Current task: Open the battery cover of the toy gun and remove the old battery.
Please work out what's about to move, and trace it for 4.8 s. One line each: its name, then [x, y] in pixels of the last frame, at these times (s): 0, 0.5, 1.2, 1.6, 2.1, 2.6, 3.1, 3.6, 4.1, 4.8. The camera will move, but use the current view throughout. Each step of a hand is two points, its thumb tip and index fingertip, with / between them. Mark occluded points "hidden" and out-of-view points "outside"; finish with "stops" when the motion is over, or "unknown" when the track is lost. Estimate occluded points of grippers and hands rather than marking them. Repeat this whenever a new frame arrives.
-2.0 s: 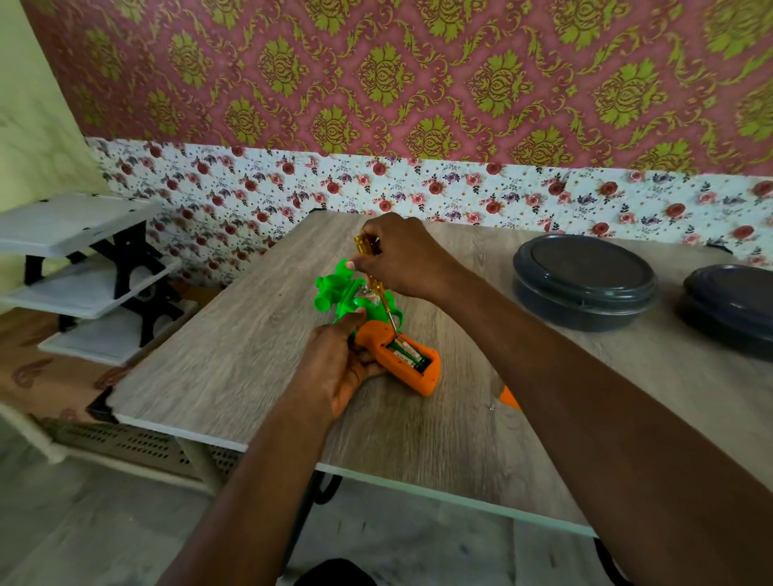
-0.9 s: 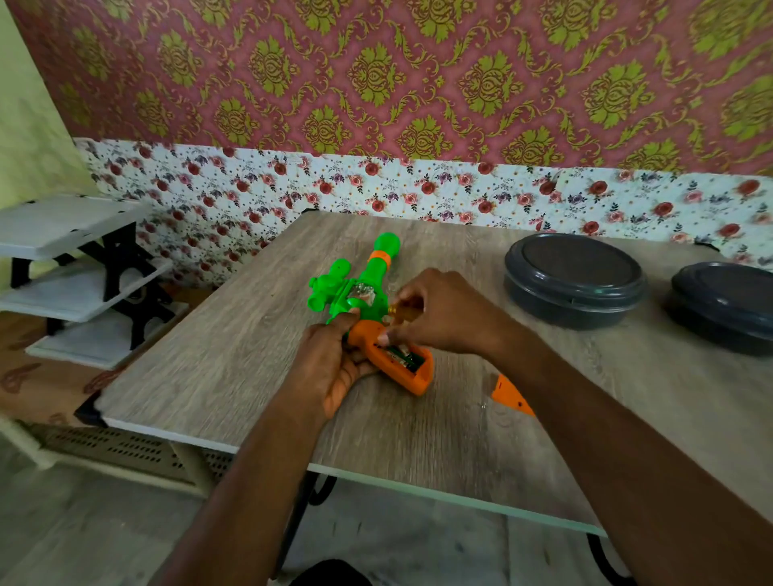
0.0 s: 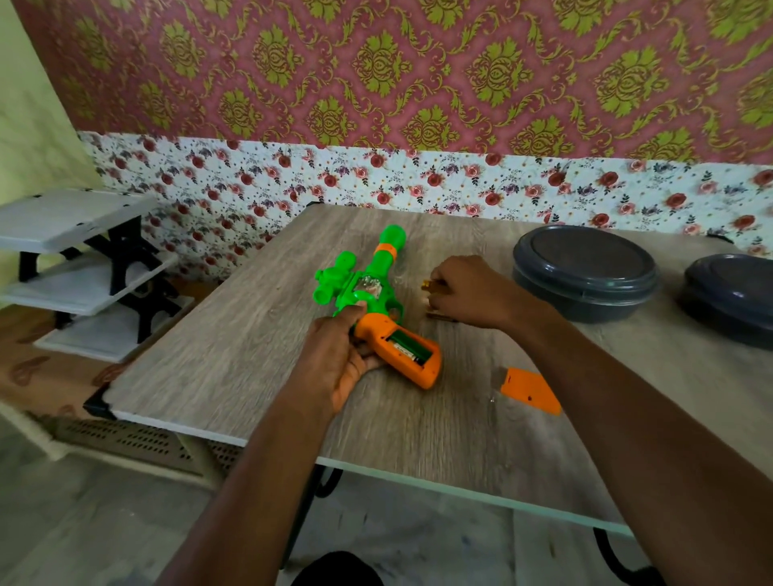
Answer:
amber-handled screwdriver: [429, 285] [440, 276] [451, 301] [454, 303] [466, 318] [491, 329] [446, 257] [446, 294] [444, 302] [411, 293]
gold and white AA battery: [429, 327] [441, 315] stops
gold and white AA battery: [403, 349] [403, 349] [403, 349] [403, 349] [403, 349] [406, 346] [409, 351] [419, 318] [435, 332] [442, 328]
right hand: [431, 302]/[447, 301] [428, 262]/[427, 252] [434, 287]/[449, 278] [448, 294]/[454, 287] [464, 305]/[473, 291] [504, 309]/[519, 305] [442, 263]/[429, 232] [428, 320]/[435, 283] [443, 330]/[449, 308] [430, 295]/[407, 289]

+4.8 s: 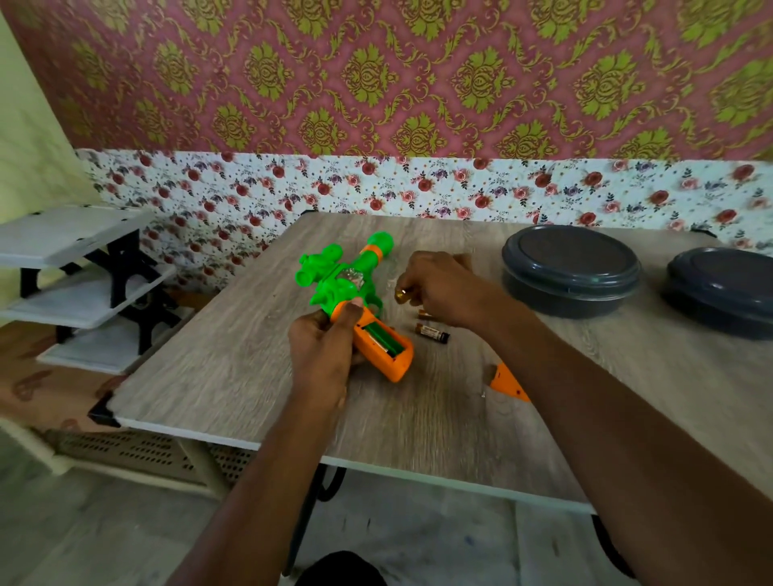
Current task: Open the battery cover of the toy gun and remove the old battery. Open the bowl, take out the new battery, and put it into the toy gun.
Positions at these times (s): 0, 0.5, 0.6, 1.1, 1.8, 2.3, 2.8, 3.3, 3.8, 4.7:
green and orange toy gun: [351, 292] [343, 293] [340, 293] [341, 290] [405, 268] [384, 255] [332, 302] [328, 309] [330, 310] [335, 308]
amber-handled screwdriver: [403, 295] [380, 293] stops
gold and white AA battery: [378, 343] [378, 343] [378, 343] hidden hidden [423, 323] [418, 340] stops
left hand: [356, 301]/[364, 314] [353, 296]/[358, 314] [350, 298]/[357, 315] [342, 313]/[356, 313] [423, 286]/[393, 291] [403, 267]/[384, 293] [332, 320]/[336, 345] [327, 325]/[327, 353] [335, 328]/[322, 329] [518, 282]/[514, 275]
right hand: [422, 297]/[399, 292] [394, 296]/[381, 297] [389, 299]/[380, 295] [386, 313]/[381, 314] [410, 331]/[399, 328] [423, 336]/[410, 325] [431, 342]/[422, 329] [431, 343]/[426, 333] [446, 339]/[436, 317] [579, 294]/[579, 264]

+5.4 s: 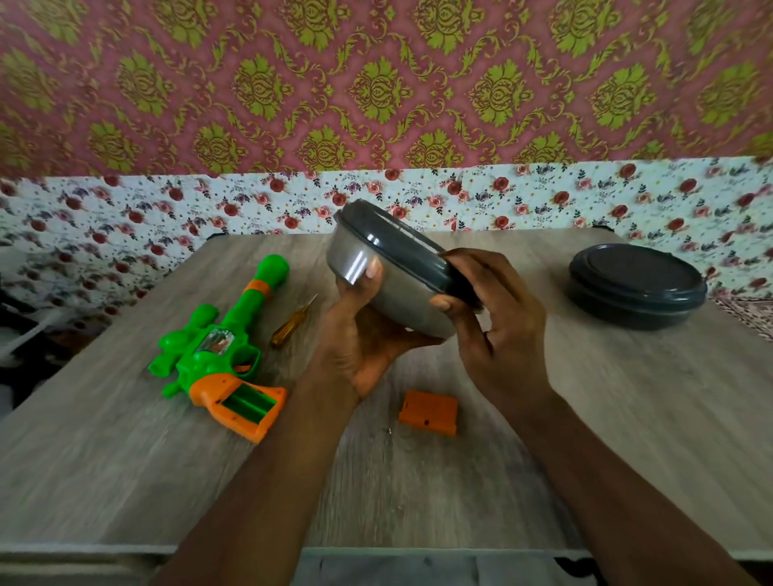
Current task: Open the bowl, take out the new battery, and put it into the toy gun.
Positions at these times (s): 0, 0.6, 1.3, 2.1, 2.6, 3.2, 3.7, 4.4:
translucent grey bowl: [396, 283] [401, 287] [416, 306] [418, 315] [427, 316] [435, 308] [429, 313] [436, 313]
dark grey round lid: [409, 251] [415, 252] [441, 277] [437, 279] [453, 252] [485, 245] [470, 257] [485, 270]
left hand: [396, 275]/[395, 251] [398, 269]/[397, 264] [417, 294]/[416, 286] [403, 319]/[417, 299] [402, 328]/[412, 316] [387, 306]/[376, 262] [382, 307]/[371, 266] [384, 314]/[373, 270]
right hand: [442, 289]/[455, 256] [437, 299]/[445, 263] [454, 299]/[466, 271] [427, 318]/[435, 292] [470, 279]/[485, 253] [517, 255]/[518, 243] [474, 269]/[470, 260] [501, 273]/[488, 276]

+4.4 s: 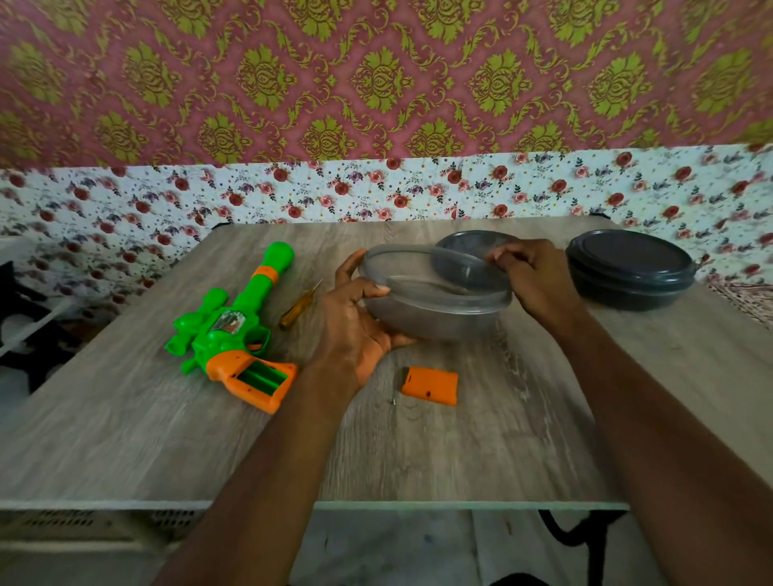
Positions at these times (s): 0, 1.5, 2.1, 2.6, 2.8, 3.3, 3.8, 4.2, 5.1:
gold and white AA battery: hidden hidden hidden hidden [455, 310] [426, 302] stops
translucent grey bowl: [436, 294] [451, 312] [454, 311] [451, 314] [446, 315] [430, 311] [420, 306] stops
dark grey round lid: [478, 256] [478, 256] [478, 256] [478, 256] [478, 256] [478, 256] [478, 256] [482, 254] [453, 237]
left hand: [388, 293]/[377, 253] [373, 325]/[374, 303] [361, 309]/[346, 309] [453, 305]/[440, 313] [452, 313]/[452, 310] [378, 290]/[386, 285] [356, 296]/[359, 290] [355, 293]/[357, 284] [353, 285]/[352, 271]
right hand: [499, 256]/[486, 260] [521, 288]/[514, 275] [515, 295]/[513, 283] [506, 298]/[507, 279] [504, 298]/[505, 281] [499, 264]/[488, 284] [496, 286]/[488, 268] [495, 286]/[490, 272] [498, 268]/[490, 253]

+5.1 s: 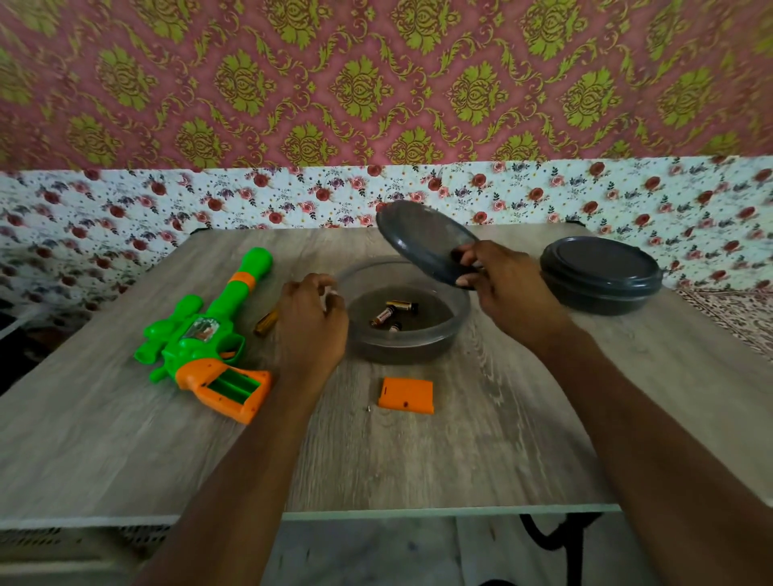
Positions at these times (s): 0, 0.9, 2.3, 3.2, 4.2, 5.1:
translucent grey bowl: [400, 311] [398, 329] [418, 321] [424, 310] [403, 268] [414, 254]
dark grey round lid: [431, 244] [398, 287] [415, 276] [423, 266] [406, 239] [407, 228]
left hand: [330, 292]/[329, 277] [327, 287]/[336, 312] [351, 233]/[363, 273] [394, 284]/[376, 258] [384, 265]/[370, 269] [412, 291]/[392, 274]
right hand: [474, 275]/[465, 259] [423, 288]/[426, 287] [469, 238]/[451, 261] [476, 243]/[464, 256] [440, 251]/[452, 277] [576, 300]/[583, 263]

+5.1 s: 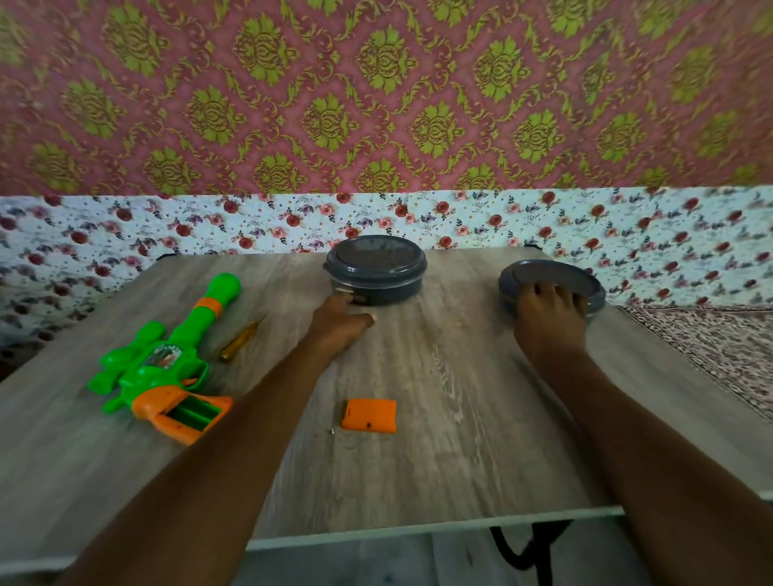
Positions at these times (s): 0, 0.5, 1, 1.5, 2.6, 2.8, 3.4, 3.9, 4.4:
translucent grey bowl: [551, 304] [465, 300] [330, 297] [328, 304] [354, 322] [357, 317] [354, 320] [357, 321] [407, 307]
dark grey round lid: [552, 280] [475, 276] [339, 274] [340, 284] [403, 303] [409, 296] [445, 306] [460, 308] [471, 311]
bunch of purple batteries: hidden hidden hidden hidden hidden [384, 332] [385, 335] [387, 338] [413, 343]
left hand: [377, 313]/[359, 297] [377, 304]/[367, 290] [292, 274]/[347, 280] [309, 281]/[359, 275] [327, 294]/[370, 292] [317, 288]/[372, 287] [309, 283]/[375, 291] [320, 288]/[364, 293] [427, 272]/[416, 264]
right hand: [531, 318]/[535, 284] [463, 316]/[470, 286] [377, 301]/[375, 269] [346, 301]/[359, 263] [430, 273]/[441, 260] [440, 282]/[442, 260] [446, 329]/[436, 304] [447, 319]/[435, 304] [437, 305]/[433, 309]

